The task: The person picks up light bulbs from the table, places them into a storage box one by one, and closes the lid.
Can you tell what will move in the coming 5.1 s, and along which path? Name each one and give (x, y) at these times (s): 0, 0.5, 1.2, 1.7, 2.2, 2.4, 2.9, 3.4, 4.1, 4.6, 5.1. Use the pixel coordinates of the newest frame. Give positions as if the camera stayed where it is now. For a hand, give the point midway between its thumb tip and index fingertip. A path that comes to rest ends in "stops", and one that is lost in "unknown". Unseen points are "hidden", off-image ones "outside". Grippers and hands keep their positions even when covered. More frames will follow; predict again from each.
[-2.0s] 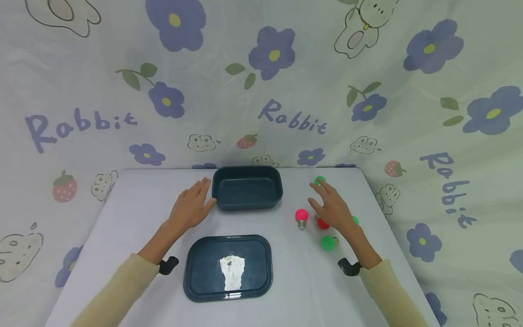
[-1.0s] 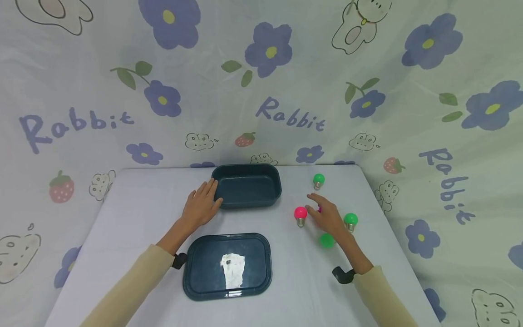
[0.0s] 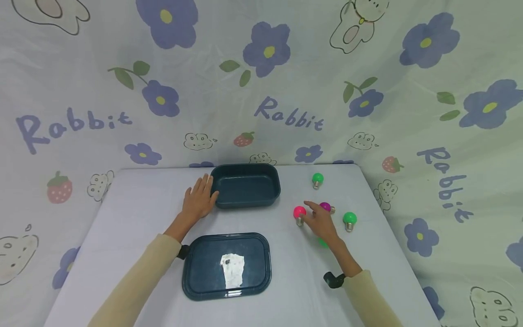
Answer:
pink light bulb: (299, 213) (299, 213) (298, 213) (298, 213) (298, 212) (297, 212) (293, 208) (288, 200) (271, 189) (254, 187) (239, 186)
right hand: (295, 210) (294, 211) (289, 213) (287, 213) (288, 211) (288, 212) (284, 208) (279, 200) (262, 189) (244, 187) (229, 186)

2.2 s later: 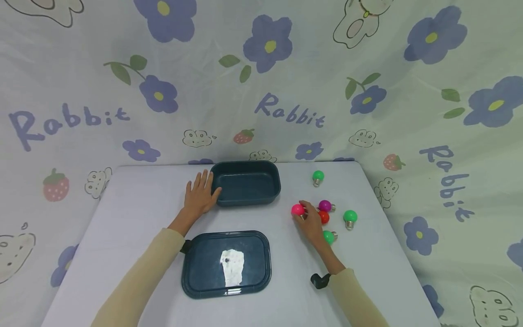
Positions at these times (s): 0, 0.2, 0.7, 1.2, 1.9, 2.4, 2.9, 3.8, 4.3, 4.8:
pink light bulb: (298, 211) (298, 210) (293, 206) (289, 198) (272, 188) (254, 185) (240, 185) (231, 188) stops
right hand: (288, 209) (288, 210) (284, 206) (279, 198) (262, 187) (244, 185) (229, 184) (220, 187) stops

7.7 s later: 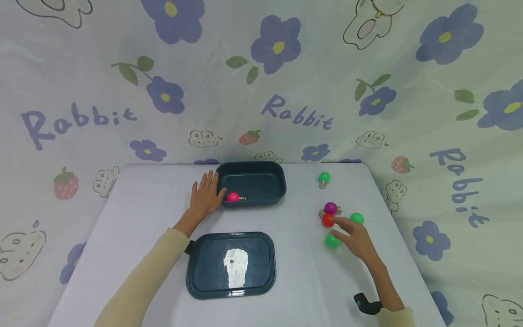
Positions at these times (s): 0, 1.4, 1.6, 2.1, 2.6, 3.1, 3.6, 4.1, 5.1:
green light bulb: (333, 241) (333, 240) (332, 240) (328, 240) (323, 238) (320, 234) (310, 216) (295, 202) (263, 186)
right hand: (323, 227) (328, 242) (327, 240) (321, 240) (314, 239) (311, 234) (301, 217) (285, 204) (251, 187)

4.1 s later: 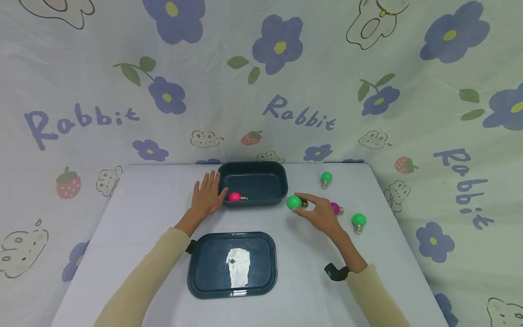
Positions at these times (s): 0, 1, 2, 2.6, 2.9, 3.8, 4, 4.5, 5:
green light bulb: (296, 203) (263, 186) (250, 183) (249, 188) stops
right hand: (286, 204) (252, 187) (239, 183) (238, 188) (238, 189) (239, 191) (239, 191) (239, 190) (238, 185)

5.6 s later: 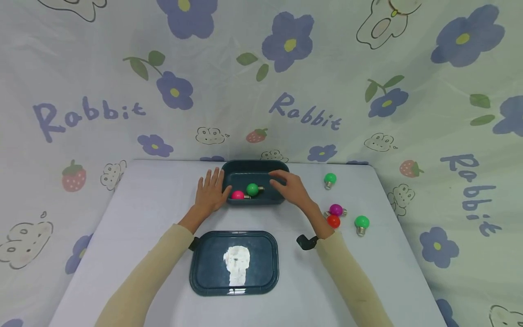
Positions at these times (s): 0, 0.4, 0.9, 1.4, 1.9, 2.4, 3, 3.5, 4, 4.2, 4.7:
green light bulb: (362, 224) (362, 224) (362, 224) (362, 224) (362, 224) (363, 224) (363, 224) (364, 224) (365, 218) (361, 214) (350, 204)
right hand: (261, 178) (284, 179) (313, 194) (343, 206) (356, 218) (359, 224) (359, 223) (361, 222) (361, 216) (356, 212) (345, 203)

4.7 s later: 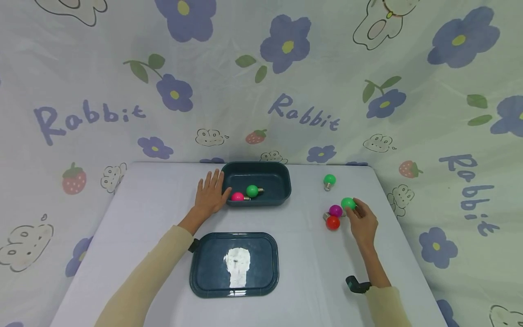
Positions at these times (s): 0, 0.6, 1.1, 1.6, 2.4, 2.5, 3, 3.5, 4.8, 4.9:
green light bulb: (349, 204) (328, 191) (303, 182) (283, 178) (272, 180) (271, 180) (270, 180) stops
right hand: (344, 204) (323, 190) (296, 181) (276, 178) (263, 178) (263, 179) (260, 179) stops

